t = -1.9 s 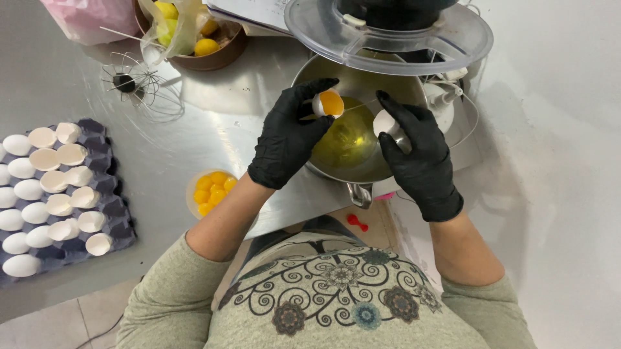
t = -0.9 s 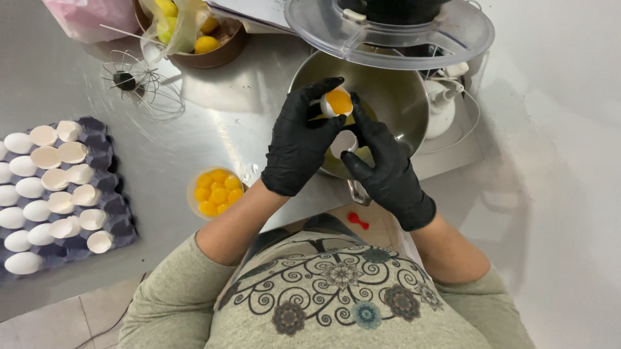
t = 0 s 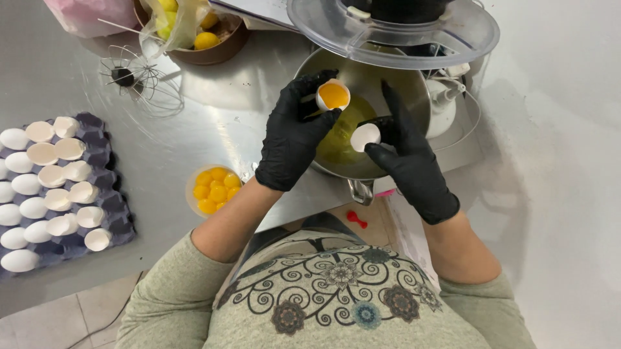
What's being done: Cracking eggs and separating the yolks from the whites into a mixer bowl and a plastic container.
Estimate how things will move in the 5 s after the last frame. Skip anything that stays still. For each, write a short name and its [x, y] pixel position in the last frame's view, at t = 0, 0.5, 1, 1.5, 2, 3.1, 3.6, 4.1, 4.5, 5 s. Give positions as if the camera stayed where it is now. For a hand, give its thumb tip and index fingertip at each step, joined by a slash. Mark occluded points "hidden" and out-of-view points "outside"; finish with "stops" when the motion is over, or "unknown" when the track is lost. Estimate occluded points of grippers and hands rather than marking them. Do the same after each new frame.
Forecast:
white eggshell half: [333, 95] [341, 102] [330, 104] [181, 143] [177, 212] [56, 269] [64, 256] stops
white eggshell half: [365, 138] [341, 144] [367, 132] [387, 126] [387, 116] hidden hidden hidden hidden hidden
white egg: [38, 232] [38, 232] [38, 232] [38, 232] [38, 232] [38, 232] [114, 207] [96, 198] [269, 166] [440, 133]
left hand: [343, 105]/[318, 75] [350, 113]/[326, 83] [338, 119]/[318, 82] [254, 142]/[238, 94] [225, 201]/[230, 176] [160, 226]/[121, 207] [150, 203]/[136, 179] [146, 198]/[119, 173] [293, 169]/[277, 144] [328, 158]/[320, 135]
right hand: [359, 142]/[371, 107] [335, 148]/[351, 100] [359, 132]/[372, 107] [388, 137]/[381, 93] [393, 129]/[382, 93] [252, 180]/[243, 155] [270, 173]/[262, 151] [278, 169]/[271, 146] [291, 174]/[284, 145] [423, 143]/[447, 116]

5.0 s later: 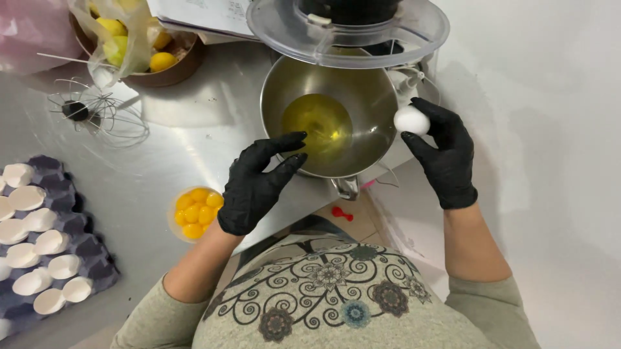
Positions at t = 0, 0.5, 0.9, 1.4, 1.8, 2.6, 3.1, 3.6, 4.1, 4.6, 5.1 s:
white egg: [411, 121] [405, 128] [402, 129] [335, 136] [304, 129] [295, 133] [297, 131] [296, 127] [294, 121] [296, 118] [296, 123]
left hand: [308, 159]/[297, 137] [289, 159]/[285, 146] [288, 156]/[286, 145] [342, 150]/[343, 109] [316, 136]/[306, 106] [313, 130]/[299, 112] [316, 131]/[300, 115] [315, 126]/[299, 112] [309, 128]/[299, 111] [311, 108]/[300, 93] [293, 106]/[296, 101]
right hand: [399, 134]/[418, 105] [395, 138]/[414, 113] [392, 140]/[412, 118] [341, 136]/[349, 106] [320, 140]/[324, 113] [310, 143]/[314, 117] [309, 142]/[314, 121] [306, 135]/[313, 116] [307, 130]/[319, 116] [310, 128]/[313, 107] [315, 133]/[304, 110]

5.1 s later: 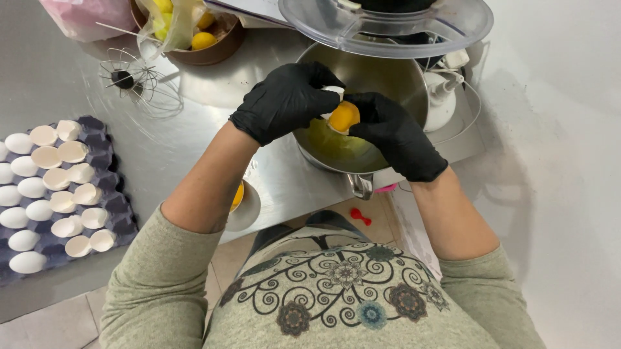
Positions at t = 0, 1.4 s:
white eggshell half: [332, 97] [316, 125]
left hand: [333, 100]/[335, 95] [314, 145]/[321, 105]

